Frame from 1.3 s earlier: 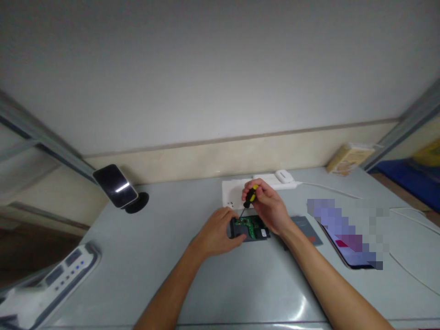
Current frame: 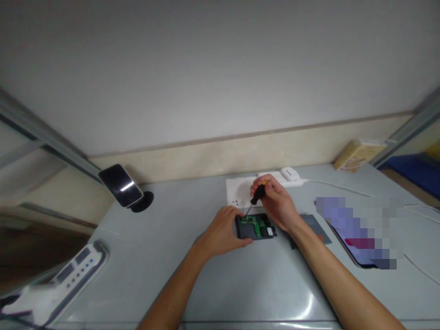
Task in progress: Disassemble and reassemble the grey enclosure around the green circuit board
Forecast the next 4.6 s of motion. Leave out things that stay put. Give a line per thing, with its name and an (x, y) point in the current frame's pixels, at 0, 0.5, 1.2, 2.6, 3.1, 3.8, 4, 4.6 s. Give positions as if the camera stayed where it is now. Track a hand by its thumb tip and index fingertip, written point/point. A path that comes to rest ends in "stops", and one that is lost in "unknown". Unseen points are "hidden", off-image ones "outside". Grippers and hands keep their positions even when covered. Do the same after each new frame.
right hand: (265, 181)/(260, 185) (265, 180)/(260, 185) (261, 183)/(251, 189) (266, 176)/(262, 179) (265, 178)/(257, 182) stops

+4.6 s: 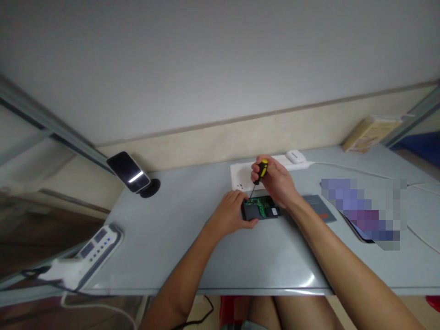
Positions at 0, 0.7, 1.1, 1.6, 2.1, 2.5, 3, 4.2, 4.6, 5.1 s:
right hand: (268, 157)/(259, 163) (268, 159)/(254, 160) (264, 161)/(258, 166) (256, 168)/(259, 164) (262, 162)/(259, 159) (265, 160)/(256, 162) (263, 163)/(255, 163) (268, 158)/(258, 164) (265, 162)/(258, 166) (277, 158)/(266, 165)

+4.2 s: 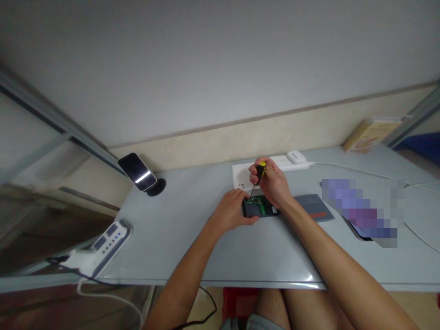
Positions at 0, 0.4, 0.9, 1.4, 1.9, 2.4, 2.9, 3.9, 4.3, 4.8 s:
black and yellow screwdriver: (259, 173) (257, 176) (264, 175) (265, 175) (265, 175) (266, 176) (259, 177) (250, 183) (249, 182) (258, 177)
right hand: (266, 158)/(258, 164) (263, 161)/(258, 166) (275, 158)/(266, 165) (276, 156)/(266, 164) (276, 156)/(266, 166) (277, 155)/(267, 167) (267, 159)/(260, 164) (252, 170)/(247, 180) (245, 175)/(246, 173) (255, 165)/(255, 167)

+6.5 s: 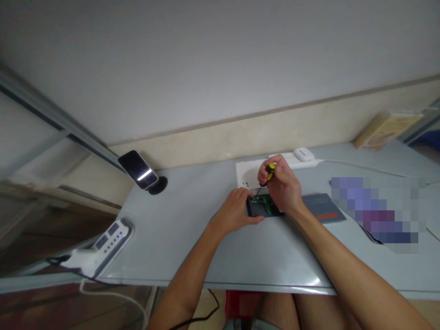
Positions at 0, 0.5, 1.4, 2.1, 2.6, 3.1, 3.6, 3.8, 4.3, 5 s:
black and yellow screwdriver: (267, 176) (272, 173) (307, 161) (340, 168) (290, 205) (307, 248) (313, 236) (312, 233) (309, 233) (305, 253)
green circuit board: (268, 204) (268, 204) (268, 204) (268, 204) (270, 203) (281, 240) (278, 239) (278, 239) (278, 239) (277, 243)
grey enclosure cover with red label: (323, 208) (323, 208) (323, 208) (323, 208) (323, 208) (323, 208) (312, 207) (308, 205) (307, 203) (304, 202)
left hand: (263, 218)/(256, 199) (265, 221)/(256, 198) (262, 179)/(261, 179) (265, 220)/(258, 191) (258, 217)/(253, 187) (256, 214)/(250, 187) (254, 212)/(248, 189) stops
right hand: (278, 160)/(270, 166) (281, 157)/(275, 163) (331, 143)/(327, 151) (322, 160)/(327, 152) (287, 215)/(273, 197) (300, 250)/(286, 225) (304, 227)/(288, 204) (302, 226)/(286, 202) (300, 227)/(289, 209) (286, 257)/(279, 235)

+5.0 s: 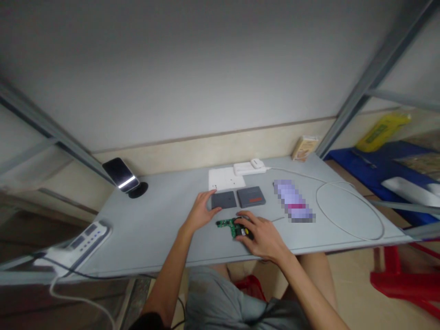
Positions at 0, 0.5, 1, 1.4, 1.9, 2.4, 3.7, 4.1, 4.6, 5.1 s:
black and yellow screwdriver: (250, 232) (248, 230) (247, 228) (249, 228) (248, 229) (251, 225) (238, 212) (261, 184) (251, 182) (252, 183)
green circuit board: (233, 227) (232, 224) (233, 223) (235, 224) (234, 224) (235, 217) (221, 207) (224, 207) (229, 202) (229, 202)
plain grey enclosure base: (223, 200) (224, 199) (224, 199) (225, 199) (224, 200) (223, 205) (217, 208) (218, 209) (226, 206) (225, 206)
left hand: (220, 206)/(217, 190) (219, 207)/(216, 190) (219, 206)/(217, 190) (218, 206)/(218, 189) (217, 204)/(216, 188) (210, 201)/(213, 187) (221, 213)/(219, 192) (226, 220)/(223, 196) (233, 210)/(230, 191) (232, 210)/(234, 191)
right hand: (237, 235)/(235, 222) (237, 234)/(235, 223) (238, 233)/(236, 220) (239, 232)/(236, 220) (238, 233)/(235, 220) (235, 228)/(235, 218) (230, 205)/(228, 199) (278, 169)/(264, 176) (248, 183)/(250, 180) (249, 183)/(252, 180)

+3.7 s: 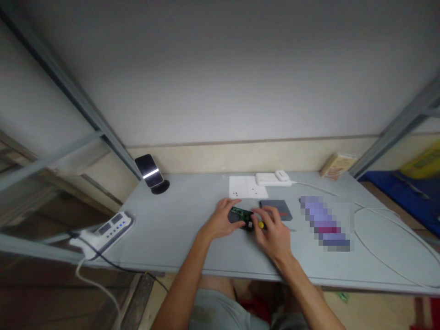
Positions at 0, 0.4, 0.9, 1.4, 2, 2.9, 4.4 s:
black and yellow screwdriver: (264, 225) (291, 199) (278, 195) (279, 196) (278, 198) (277, 200) (279, 197)
plain grey enclosure base: (236, 217) (237, 219) (246, 216) (245, 216) (244, 214) (241, 215) (245, 217)
left hand: (242, 224)/(241, 200) (246, 232)/(245, 205) (255, 222)/(252, 201) (254, 221)/(256, 202) (254, 218)/(255, 200) (241, 200)/(242, 201) (251, 210)/(253, 208)
right hand: (255, 216)/(252, 210) (314, 185)/(294, 190) (275, 195)/(276, 193) (277, 196)/(278, 193) (279, 195)/(280, 194) (275, 196)/(275, 196) (284, 194)/(284, 189)

